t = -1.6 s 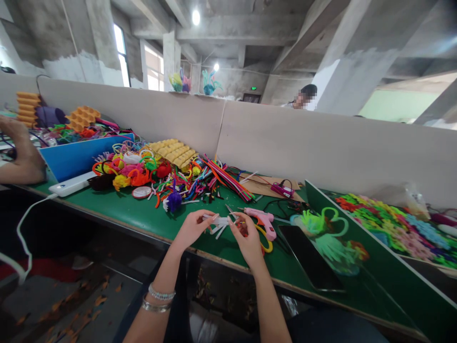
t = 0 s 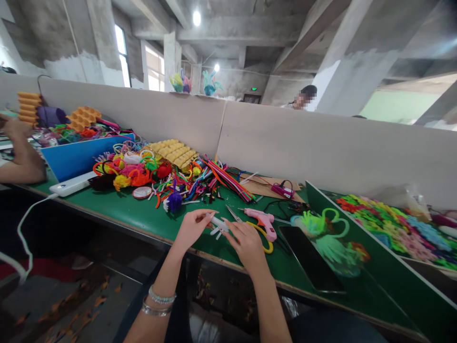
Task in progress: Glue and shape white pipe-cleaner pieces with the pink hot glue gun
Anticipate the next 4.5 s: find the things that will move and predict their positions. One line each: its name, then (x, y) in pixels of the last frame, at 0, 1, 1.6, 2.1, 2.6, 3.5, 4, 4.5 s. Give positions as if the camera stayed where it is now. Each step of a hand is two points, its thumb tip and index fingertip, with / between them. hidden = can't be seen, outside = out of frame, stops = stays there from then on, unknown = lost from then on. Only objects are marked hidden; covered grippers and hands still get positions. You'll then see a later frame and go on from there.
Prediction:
white pipe-cleaner bundle: (219, 224) (217, 223) (218, 219) (221, 218) (218, 217) (216, 217) (213, 215) (207, 215)
left hand: (214, 215)/(217, 212) (217, 215)/(219, 216) (219, 214)/(220, 213) (221, 214)/(221, 215) (219, 215)/(217, 215) (212, 211)/(209, 213) (210, 208)/(206, 210) (207, 214)/(206, 215)
right hand: (226, 232)/(223, 220) (226, 232)/(222, 221) (229, 232)/(224, 222) (237, 228)/(229, 223) (231, 230)/(224, 222) (243, 221)/(245, 215) (225, 217)/(224, 223) (267, 216)/(270, 223)

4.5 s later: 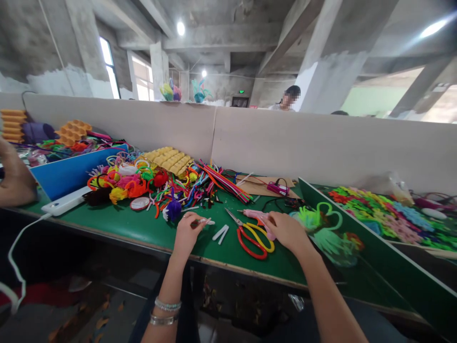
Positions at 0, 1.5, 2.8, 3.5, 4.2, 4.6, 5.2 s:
pink hot glue gun: (261, 217) (251, 208) (249, 210) (251, 209) (252, 208) (253, 208) (263, 213)
white pipe-cleaner bundle: (207, 222) (218, 220) (218, 221) (219, 220) stops
right hand: (265, 217)/(268, 223) (253, 220)/(259, 213) (254, 222)/(256, 213) (258, 221)/(259, 211) (258, 221)/(260, 211) (260, 221)/(261, 211) (262, 220)/(270, 217)

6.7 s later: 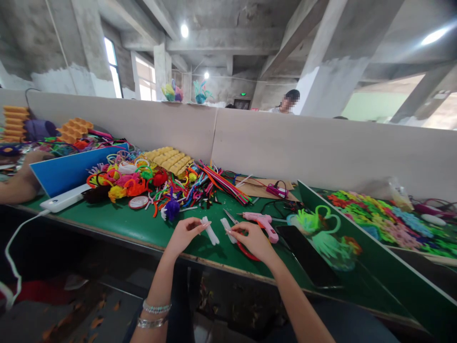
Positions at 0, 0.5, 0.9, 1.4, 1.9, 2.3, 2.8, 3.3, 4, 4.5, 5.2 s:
white pipe-cleaner bundle: (210, 231) (214, 233) (215, 233) (216, 233) (217, 233) (218, 233) (219, 233) (219, 232) (219, 232) (218, 232) (208, 237)
pair of short white pipe-cleaner pieces: (228, 230) (227, 233) (226, 231) (224, 232) (223, 233) (223, 233) (224, 232) (225, 231) (225, 232) (223, 231) (214, 236)
left hand: (207, 226)/(205, 226) (211, 226)/(209, 226) (212, 225)/(210, 224) (212, 225)/(211, 224) (213, 225)/(212, 225) (213, 225)/(212, 225) (214, 224)/(212, 224) (214, 224)/(213, 224) (215, 223)/(214, 223) (216, 226)/(216, 224) (201, 225)/(194, 223)

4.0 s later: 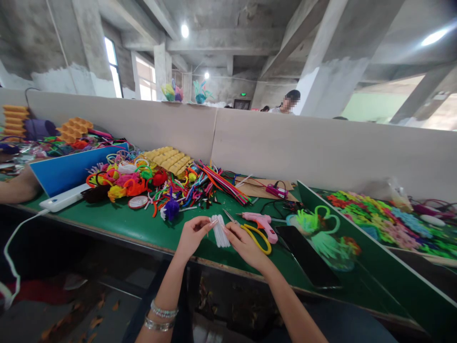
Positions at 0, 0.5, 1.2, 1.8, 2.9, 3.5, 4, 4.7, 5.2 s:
white pipe-cleaner bundle: (218, 232) (217, 232) (207, 237) (210, 235) (216, 236) (218, 235) (217, 235) stops
pair of short white pipe-cleaner pieces: (224, 232) (223, 231) (214, 236) hidden hidden hidden hidden hidden hidden
left hand: (214, 223)/(213, 223) (216, 226)/(216, 224) (200, 225)/(194, 223) (206, 235)/(211, 224) (210, 238)/(215, 231) (213, 240)/(218, 234) (211, 240)/(216, 233) (211, 232)/(212, 225) (211, 233)/(212, 226)
right hand: (224, 230)/(226, 238) (224, 229)/(226, 239) (223, 233)/(224, 232) (216, 243)/(214, 232) (223, 246)/(218, 240) (236, 234)/(236, 222) (242, 223)/(239, 228) (233, 223)/(239, 238) (230, 229)/(230, 231)

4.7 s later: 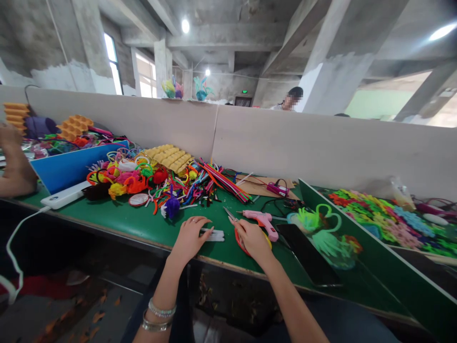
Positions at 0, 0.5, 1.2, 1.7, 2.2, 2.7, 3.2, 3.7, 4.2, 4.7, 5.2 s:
left hand: (212, 229)/(212, 222) (212, 230)/(213, 223) (212, 230)/(213, 223) (213, 231)/(212, 223) (213, 233)/(213, 224) (216, 233)/(216, 225) (215, 236)/(215, 225) (215, 235)/(215, 229) (216, 235)/(216, 232) stops
right hand: (234, 221)/(239, 235) (230, 226)/(230, 229) (231, 222)/(233, 217) (222, 243)/(221, 228) (223, 241)/(221, 232) (223, 240)/(221, 233) (224, 242)/(221, 233) (224, 243)/(220, 233) (225, 240)/(221, 239) (225, 236)/(222, 239) (228, 233)/(222, 239)

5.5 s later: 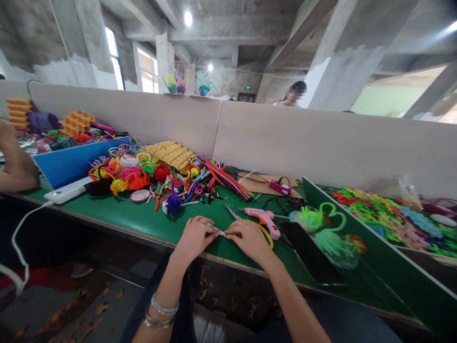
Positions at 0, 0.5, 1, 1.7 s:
right hand: (227, 234)/(225, 236) (226, 235)/(224, 234) (227, 236)/(224, 232) (231, 236)/(231, 221)

